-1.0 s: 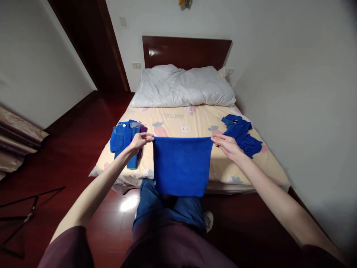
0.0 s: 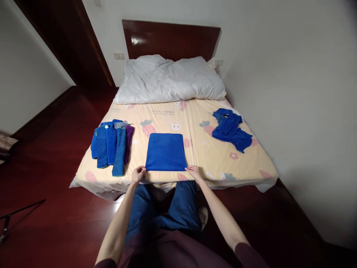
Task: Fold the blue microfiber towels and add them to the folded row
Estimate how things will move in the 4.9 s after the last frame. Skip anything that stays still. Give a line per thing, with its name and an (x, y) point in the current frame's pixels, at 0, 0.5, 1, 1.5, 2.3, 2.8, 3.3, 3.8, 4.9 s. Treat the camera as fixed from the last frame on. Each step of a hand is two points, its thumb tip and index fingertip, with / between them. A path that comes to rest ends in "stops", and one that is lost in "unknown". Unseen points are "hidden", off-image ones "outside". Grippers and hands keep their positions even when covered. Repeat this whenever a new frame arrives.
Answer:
left hand: (148, 168)/(146, 169) (143, 176)/(143, 175) (187, 174)/(186, 173) (185, 174)/(187, 175) (164, 153)/(163, 148) (158, 139)/(157, 135) unknown

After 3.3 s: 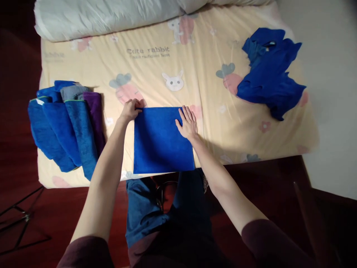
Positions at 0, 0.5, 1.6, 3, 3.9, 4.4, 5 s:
blue microfiber towel: (163, 140) (164, 140) (163, 139) (163, 146) (164, 149) stops
right hand: (177, 121)/(180, 108) (177, 121)/(180, 108) (161, 132)/(163, 119) (171, 163)/(171, 150) (196, 172)/(186, 163) (194, 168)/(190, 162) (193, 164)/(193, 162)

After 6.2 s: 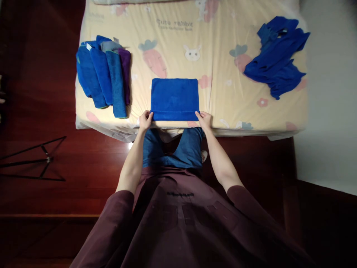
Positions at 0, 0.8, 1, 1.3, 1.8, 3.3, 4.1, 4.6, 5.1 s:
left hand: (152, 112)/(152, 114) (153, 112)/(152, 114) (154, 112)/(152, 110) (157, 120)/(159, 112) (156, 123)/(160, 112) (154, 114)/(155, 109) (150, 109)/(150, 109) stops
right hand: (196, 111)/(197, 116) (194, 109)/(197, 114) (195, 109)/(198, 113) (195, 117)/(197, 108) (192, 121)/(187, 113) (197, 113)/(194, 108) (196, 106)/(197, 114) (196, 106)/(196, 112) (196, 108)/(197, 109)

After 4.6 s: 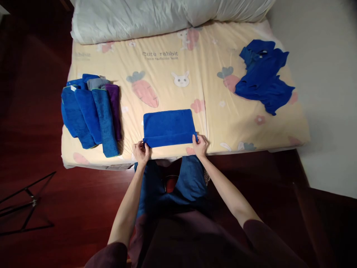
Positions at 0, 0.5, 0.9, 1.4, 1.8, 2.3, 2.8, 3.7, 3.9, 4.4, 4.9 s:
right hand: (194, 135)/(195, 140) (194, 136)/(195, 136) (196, 138)/(192, 137) (193, 146)/(190, 135) (195, 139)/(193, 137) (194, 136)/(194, 138) (194, 137)/(194, 140) (195, 140)/(190, 135) (195, 139)/(191, 134) (193, 145)/(191, 135) (195, 140)/(192, 135)

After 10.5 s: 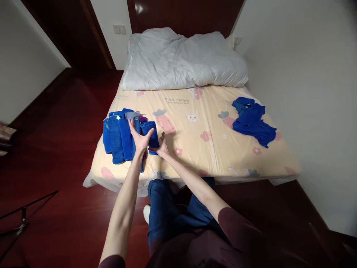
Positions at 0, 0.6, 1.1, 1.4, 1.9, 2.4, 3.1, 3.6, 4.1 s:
blue microfiber towel: (151, 136) (149, 129) (145, 127) (146, 132) stops
blue microfiber towel: (249, 118) (249, 118) (249, 118) (249, 118) (250, 116) (225, 167) (205, 202) (207, 197) (203, 219)
left hand: (153, 130)/(130, 118) (162, 140)/(164, 137) (160, 136)/(159, 132) (201, 157)/(201, 150) (198, 157)/(200, 150) (200, 162)/(200, 155) outside/(181, 236) (176, 232)/(181, 217) (171, 264)/(176, 238)

